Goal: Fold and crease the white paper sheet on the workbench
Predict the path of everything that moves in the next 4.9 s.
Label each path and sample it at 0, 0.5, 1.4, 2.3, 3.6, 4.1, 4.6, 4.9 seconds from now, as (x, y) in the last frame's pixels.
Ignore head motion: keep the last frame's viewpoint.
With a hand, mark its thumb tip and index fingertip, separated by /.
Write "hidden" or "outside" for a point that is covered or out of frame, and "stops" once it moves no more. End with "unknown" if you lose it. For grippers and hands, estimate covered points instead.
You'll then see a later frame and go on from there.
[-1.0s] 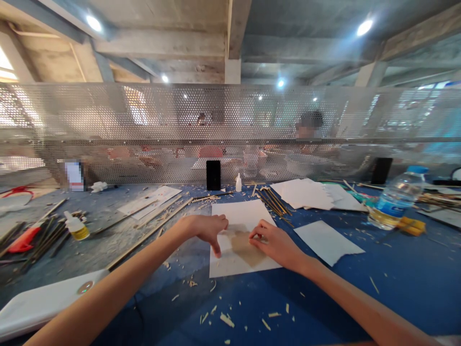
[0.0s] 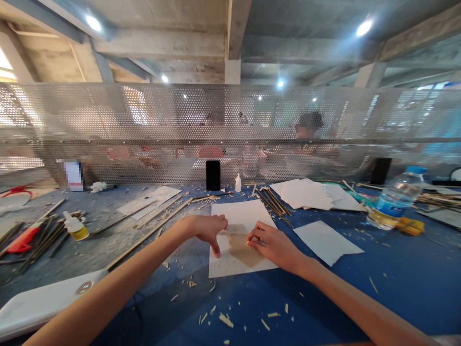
right hand: (251, 242)/(250, 244) (251, 243)/(250, 245) (251, 242)/(250, 245) (251, 246)/(249, 248) (251, 246)/(249, 250) (248, 251)/(247, 253) stops

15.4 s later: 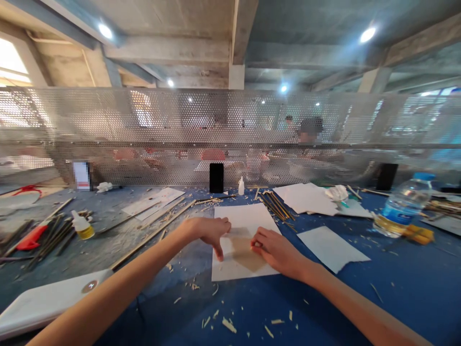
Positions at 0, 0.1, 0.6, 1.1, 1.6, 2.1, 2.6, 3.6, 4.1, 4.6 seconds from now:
small thin bamboo stick: (258, 245) (258, 246) (253, 254) (258, 253) (256, 251) (259, 247) (257, 253) (257, 253) (258, 251) (261, 242)
right hand: (254, 249)/(253, 252) (253, 252)/(252, 255) (250, 257)/(249, 259) (250, 257)/(251, 259) (251, 254)/(250, 257) (253, 251)/(252, 255) (252, 254)/(251, 257) (251, 255)/(251, 258) (252, 253)/(251, 256) (255, 247)/(255, 250)

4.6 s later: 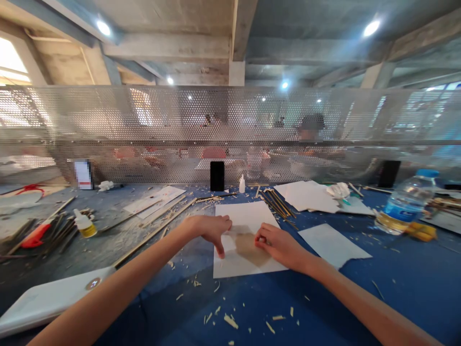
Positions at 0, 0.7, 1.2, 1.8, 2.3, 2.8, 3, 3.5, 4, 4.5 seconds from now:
small thin bamboo stick: (262, 240) (259, 249) (262, 241) (255, 260) (257, 251) (262, 241) (256, 258) (260, 249) (261, 242) (256, 260)
left hand: (222, 261)/(229, 236) (222, 261)/(231, 236) (222, 261)/(230, 235) (220, 260)/(229, 236) (221, 259)/(229, 236) (215, 267)/(229, 238) stops
right hand: (256, 244)/(256, 248) (253, 252)/(253, 255) (256, 246)/(255, 250) (249, 264)/(248, 265) (252, 255)/(252, 258) (255, 246)/(256, 250) (250, 260)/(251, 260) (251, 255)/(253, 257) (255, 248)/(255, 250) (250, 262)/(251, 263)

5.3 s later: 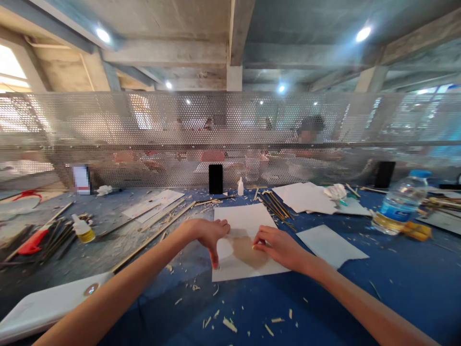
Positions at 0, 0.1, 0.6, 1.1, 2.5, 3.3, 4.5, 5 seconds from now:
small thin bamboo stick: (261, 243) (259, 245) (253, 256) (256, 246) (256, 251) (257, 245) (256, 249) (255, 250)
right hand: (255, 245)/(256, 249) (254, 249)/(254, 251) (250, 258)/(249, 260) (254, 249)/(251, 254) (251, 253)/(250, 257) (253, 249)/(252, 254) (252, 252)/(251, 255) (252, 253)/(250, 256)

